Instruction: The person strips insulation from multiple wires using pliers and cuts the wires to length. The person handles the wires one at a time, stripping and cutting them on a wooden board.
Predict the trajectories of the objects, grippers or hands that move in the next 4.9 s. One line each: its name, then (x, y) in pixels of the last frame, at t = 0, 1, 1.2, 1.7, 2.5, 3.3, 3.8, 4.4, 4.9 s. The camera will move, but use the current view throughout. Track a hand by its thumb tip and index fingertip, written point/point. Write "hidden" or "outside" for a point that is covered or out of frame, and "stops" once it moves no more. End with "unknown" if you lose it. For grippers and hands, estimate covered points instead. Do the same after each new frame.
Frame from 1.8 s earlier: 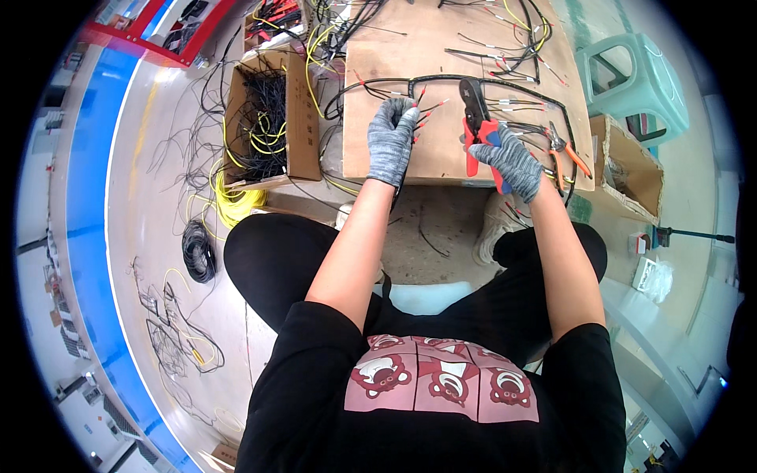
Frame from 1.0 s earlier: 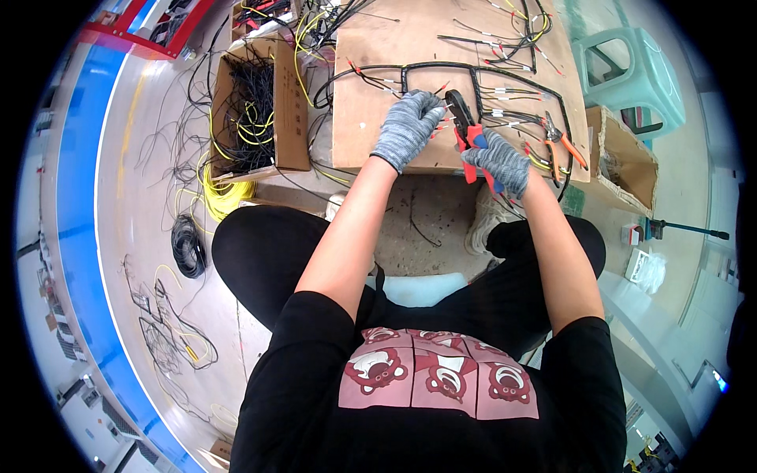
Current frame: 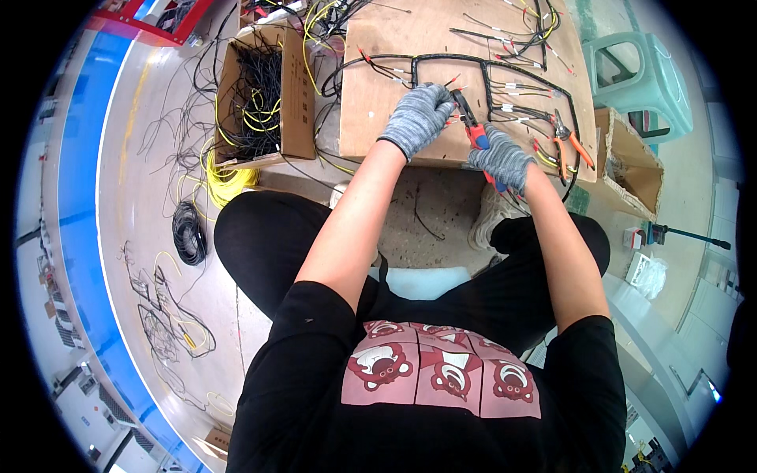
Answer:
red and blue crimping pliers: (475, 134) (496, 120) (490, 116) (478, 124) (480, 125) (480, 125) (480, 125) (478, 128) (473, 124)
left hand: (453, 104)/(444, 100) (450, 87)/(449, 89) (451, 92)/(448, 94) (452, 99)/(445, 103) (453, 101)/(448, 104) (454, 100)/(447, 103) (454, 100)/(447, 103) (454, 100)/(445, 104) (451, 95)/(446, 98)
right hand: (470, 154)/(477, 145) (484, 144)/(489, 125) (480, 135)/(489, 128) (471, 142)/(477, 137) (474, 145)/(480, 139) (474, 143)/(481, 140) (474, 143)/(482, 139) (472, 148)/(478, 139) (471, 142)/(477, 124)

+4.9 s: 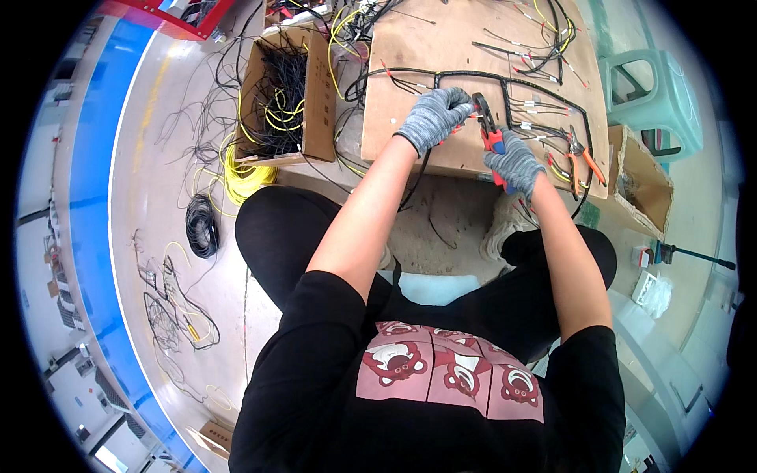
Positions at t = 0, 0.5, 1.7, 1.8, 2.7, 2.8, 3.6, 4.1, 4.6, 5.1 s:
red and blue crimping pliers: (491, 136) (512, 119) (499, 123) (498, 121) (493, 127) (493, 127) (514, 116) (497, 124) stops
black branched wire harness: (471, 74) (470, 74) (484, 73) (482, 73) (482, 73) (484, 72) (487, 73) (480, 72) stops
left hand: (471, 106)/(466, 109) (387, 80)/(377, 76) (470, 90)/(467, 85) (468, 91)/(464, 85) (473, 94)/(464, 88) (473, 95)/(464, 90) (463, 85)/(464, 80) (472, 96)/(469, 94) stops
right hand: (488, 153)/(495, 137) (502, 136)/(505, 124) (488, 138)/(495, 135) (485, 138)/(492, 134) (487, 143)/(496, 131) (488, 141)/(496, 128) (501, 129)/(503, 129) (488, 141)/(495, 138) (487, 147)/(492, 130) (490, 139)/(498, 123)

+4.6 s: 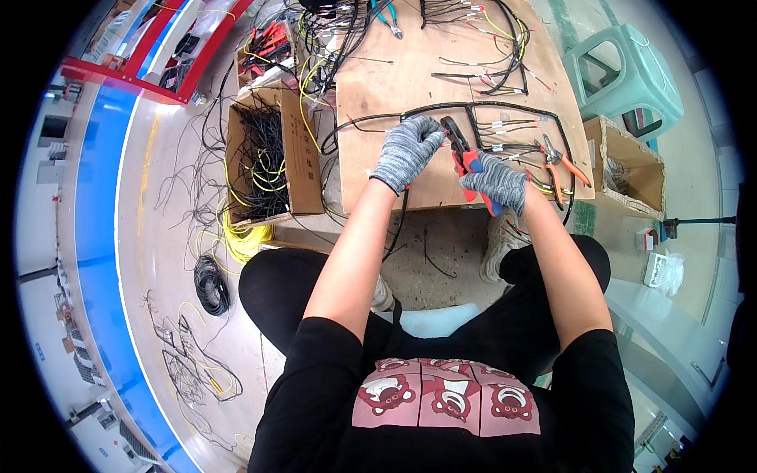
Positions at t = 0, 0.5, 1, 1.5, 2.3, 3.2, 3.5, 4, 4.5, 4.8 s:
red and blue crimping pliers: (466, 158) (467, 156) (484, 136) (467, 140) (459, 145) (460, 148) (461, 150) (460, 152) (493, 122) (495, 126)
left hand: (441, 136)/(434, 130) (439, 134)/(433, 130) (331, 128)/(328, 123) (408, 106)/(411, 104) (431, 121)/(426, 121) (429, 124)/(424, 119) (431, 127)/(426, 123) (431, 124)/(427, 122) (389, 114)/(390, 110) (373, 120)/(372, 111)
right hand: (460, 181)/(464, 161) (463, 171)/(469, 152) (469, 150)/(467, 140) (457, 158)/(465, 147) (451, 163)/(459, 149) (456, 173)/(467, 144) (456, 174)/(467, 150) (453, 170)/(461, 160) (480, 132)/(473, 126) (485, 138)/(476, 125)

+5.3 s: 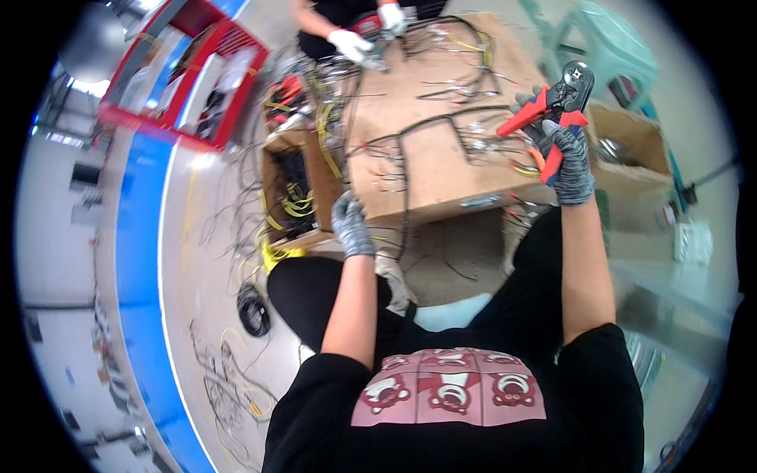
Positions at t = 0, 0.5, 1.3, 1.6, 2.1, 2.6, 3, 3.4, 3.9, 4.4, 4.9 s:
red and blue crimping pliers: (556, 116) (602, 304) (564, 307) hidden hidden hidden hidden hidden hidden hidden hidden
black branched wire harness: (426, 122) (426, 122) (424, 124) (419, 125) (417, 124) (413, 129) (416, 126) (413, 128) (409, 129) (403, 134) (441, 134)
left hand: (355, 201)/(348, 192) (386, 214)/(384, 204) (396, 198)/(382, 192) (399, 186)/(394, 185) (396, 181)/(393, 181) (359, 233)/(355, 230) (395, 243)/(392, 241) (408, 244)/(404, 233) (347, 228)/(351, 218) (349, 237)/(351, 230) (331, 233)/(333, 224)
right hand: (547, 126)/(539, 99) (588, 306)/(588, 306) (548, 305)/(555, 309) (571, 291)/(575, 291) (521, 187)/(522, 174) (446, 257)/(446, 251) (443, 261)/(443, 253) (429, 246)/(425, 240) (425, 233)/(419, 233) (427, 231)/(427, 226) (591, 249)/(590, 240)

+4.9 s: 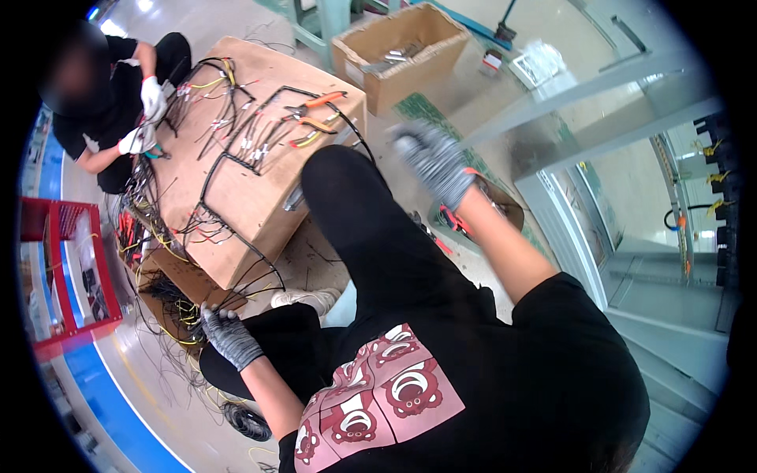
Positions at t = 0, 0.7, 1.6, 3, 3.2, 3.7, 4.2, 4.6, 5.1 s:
black branched wire harness: (212, 174) (224, 164) (216, 171) (204, 172) (193, 189) stops
thin white tube: hidden hidden hidden hidden hidden hidden (255, 254) (241, 264) (229, 262)
left hand: (205, 315)/(203, 307) (185, 298)/(179, 294) (184, 314)/(182, 310) (225, 346)/(227, 342) (242, 355)/(241, 349) (263, 317)/(253, 304) (265, 322)/(262, 311) (239, 287)/(236, 280) (213, 276)/(211, 274)
right hand: (397, 151)/(392, 144) (463, 229)/(462, 230) (472, 235)/(470, 233) (501, 220)/(501, 211) (494, 192)/(497, 189) (303, 207)/(294, 200) (273, 254)/(269, 257) (253, 255)/(251, 254) (236, 257)/(234, 263)

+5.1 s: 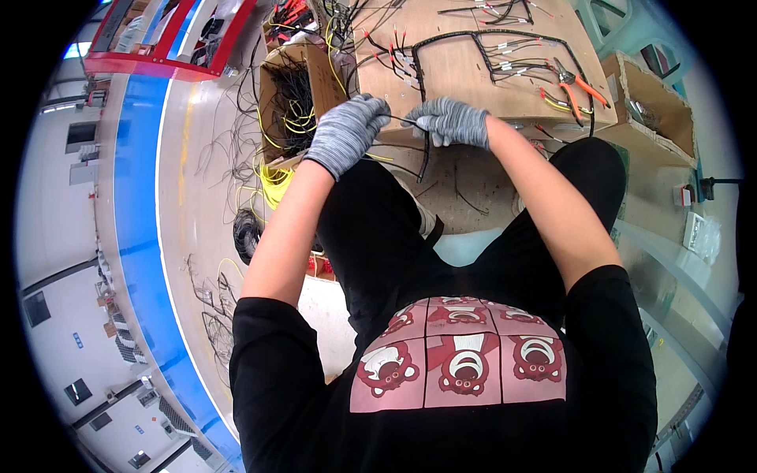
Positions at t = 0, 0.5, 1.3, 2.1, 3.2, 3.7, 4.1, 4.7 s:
thin white tube: (408, 121) (384, 98) hidden hidden hidden hidden hidden hidden
left hand: (384, 118)/(382, 114) (372, 102)/(376, 97) (400, 90)/(398, 87) (398, 93)/(394, 90) (425, 123)/(417, 112) (428, 129)/(418, 121) (414, 109)/(409, 111) (409, 91)/(420, 82)
right hand: (418, 123)/(407, 125) (411, 105)/(405, 110) (427, 110)/(416, 102) (431, 110)/(422, 101) (451, 116)/(427, 99) (450, 112)/(424, 92) (438, 103)/(423, 85) (433, 95)/(423, 84)

